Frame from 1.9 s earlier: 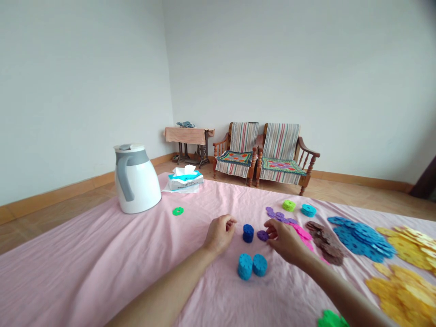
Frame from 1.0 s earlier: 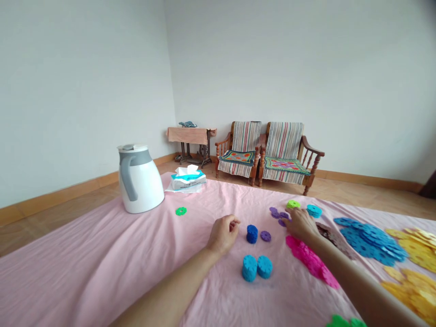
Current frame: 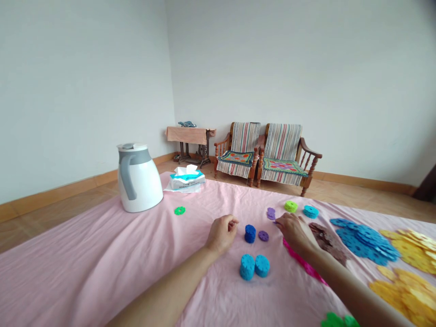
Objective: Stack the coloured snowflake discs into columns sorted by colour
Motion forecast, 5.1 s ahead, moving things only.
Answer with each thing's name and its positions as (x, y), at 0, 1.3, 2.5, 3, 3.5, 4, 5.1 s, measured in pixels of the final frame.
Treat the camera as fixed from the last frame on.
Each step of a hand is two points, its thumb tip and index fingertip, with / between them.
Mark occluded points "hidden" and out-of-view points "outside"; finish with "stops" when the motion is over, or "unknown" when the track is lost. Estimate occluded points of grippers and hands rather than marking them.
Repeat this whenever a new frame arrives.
purple snowflake disc: (277, 222) (276, 234) (263, 233) (264, 234) (264, 234) (264, 234) hidden
purple snowflake disc: hidden hidden (285, 224) (285, 224) (285, 224) (284, 226) (266, 231)
right hand: (277, 223)/(278, 231) (277, 233)/(274, 235) (264, 238)/(262, 223) (273, 243)/(258, 223) (268, 240)/(255, 221) (288, 228)/(284, 231) (262, 231)/(265, 222)

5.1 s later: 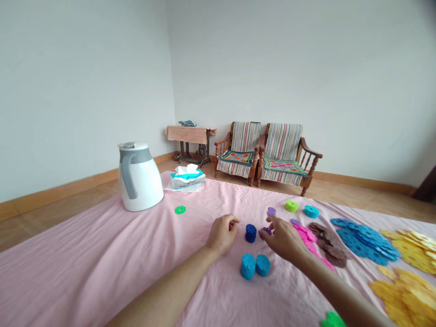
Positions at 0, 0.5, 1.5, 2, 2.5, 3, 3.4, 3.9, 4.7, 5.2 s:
purple snowflake disc: (295, 222) (295, 222) (294, 221) (294, 221) (268, 225) (266, 233) (266, 233) (266, 233) hidden hidden
purple snowflake disc: hidden hidden hidden (284, 228) (283, 227) (283, 227) (283, 226) (283, 225) (267, 231) (266, 232)
right hand: (263, 230)/(266, 221) (265, 234)/(263, 218) (284, 227)/(275, 220) (289, 218)/(291, 212) (271, 224)/(270, 228) (275, 223)/(273, 228) (283, 227)/(282, 229) (286, 222)/(285, 229) (273, 223)/(273, 230) (278, 244)/(257, 234)

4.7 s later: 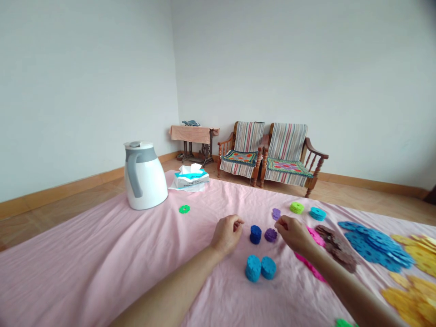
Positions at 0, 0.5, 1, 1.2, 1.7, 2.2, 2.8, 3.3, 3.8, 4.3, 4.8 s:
purple snowflake disc: (276, 216) (276, 216) (276, 216) (276, 216) (276, 216) (278, 218) (279, 228) (278, 227) (279, 226) (277, 226) (280, 228)
purple snowflake disc: (276, 212) (276, 212) (276, 212) (276, 212) (276, 212) (276, 215) (278, 229) stops
right hand: (278, 224)/(278, 231) (284, 246)/(261, 235) (278, 245)/(263, 236) (277, 246)/(262, 235) (275, 215)/(274, 209) (272, 219)/(273, 216) (285, 218)/(281, 220) (277, 226)/(280, 226) (285, 225)/(286, 229) (279, 225)/(277, 228) (287, 228)/(285, 230)

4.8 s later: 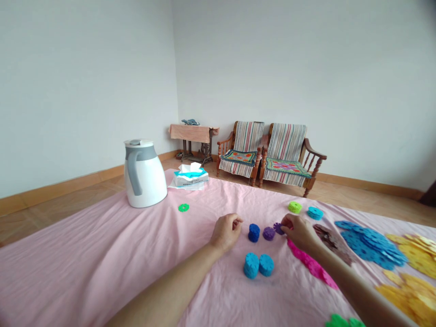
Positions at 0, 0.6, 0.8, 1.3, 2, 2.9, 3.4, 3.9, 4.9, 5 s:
purple snowflake disc: (278, 227) (275, 224) (270, 228) (268, 231) (268, 231) hidden hidden hidden hidden hidden
purple snowflake disc: (281, 232) (281, 232) (281, 232) (281, 232) (277, 228) (269, 228) (268, 230) (268, 230) hidden hidden
right hand: (285, 227)/(283, 229) (280, 225)/(279, 229) (276, 229)/(277, 235) (280, 231)/(273, 222) (282, 233)/(273, 224) (274, 227)/(272, 230) (279, 231)/(271, 222) (285, 227)/(281, 234) (274, 232)/(264, 220) (274, 236)/(261, 224)

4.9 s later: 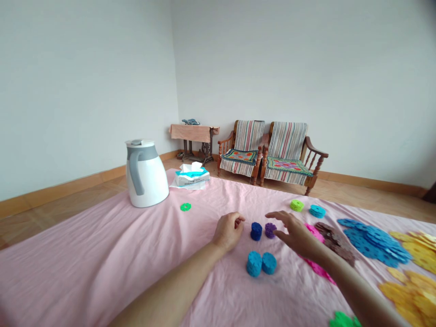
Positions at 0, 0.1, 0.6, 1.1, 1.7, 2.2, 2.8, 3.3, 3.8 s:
left hand: (241, 224)/(246, 222) (240, 224)/(246, 221) (241, 224)/(246, 222) (241, 224)/(246, 222) (240, 224)/(246, 222) (241, 223)/(246, 222) (243, 220)/(253, 216) outside outside
right hand: (276, 230)/(266, 218) (275, 234)/(262, 222) (270, 234)/(262, 232) (276, 236)/(270, 222) (272, 236)/(266, 221) (271, 235)/(267, 218) (365, 300)/(358, 285) (373, 314)/(361, 297) (374, 310)/(361, 297)

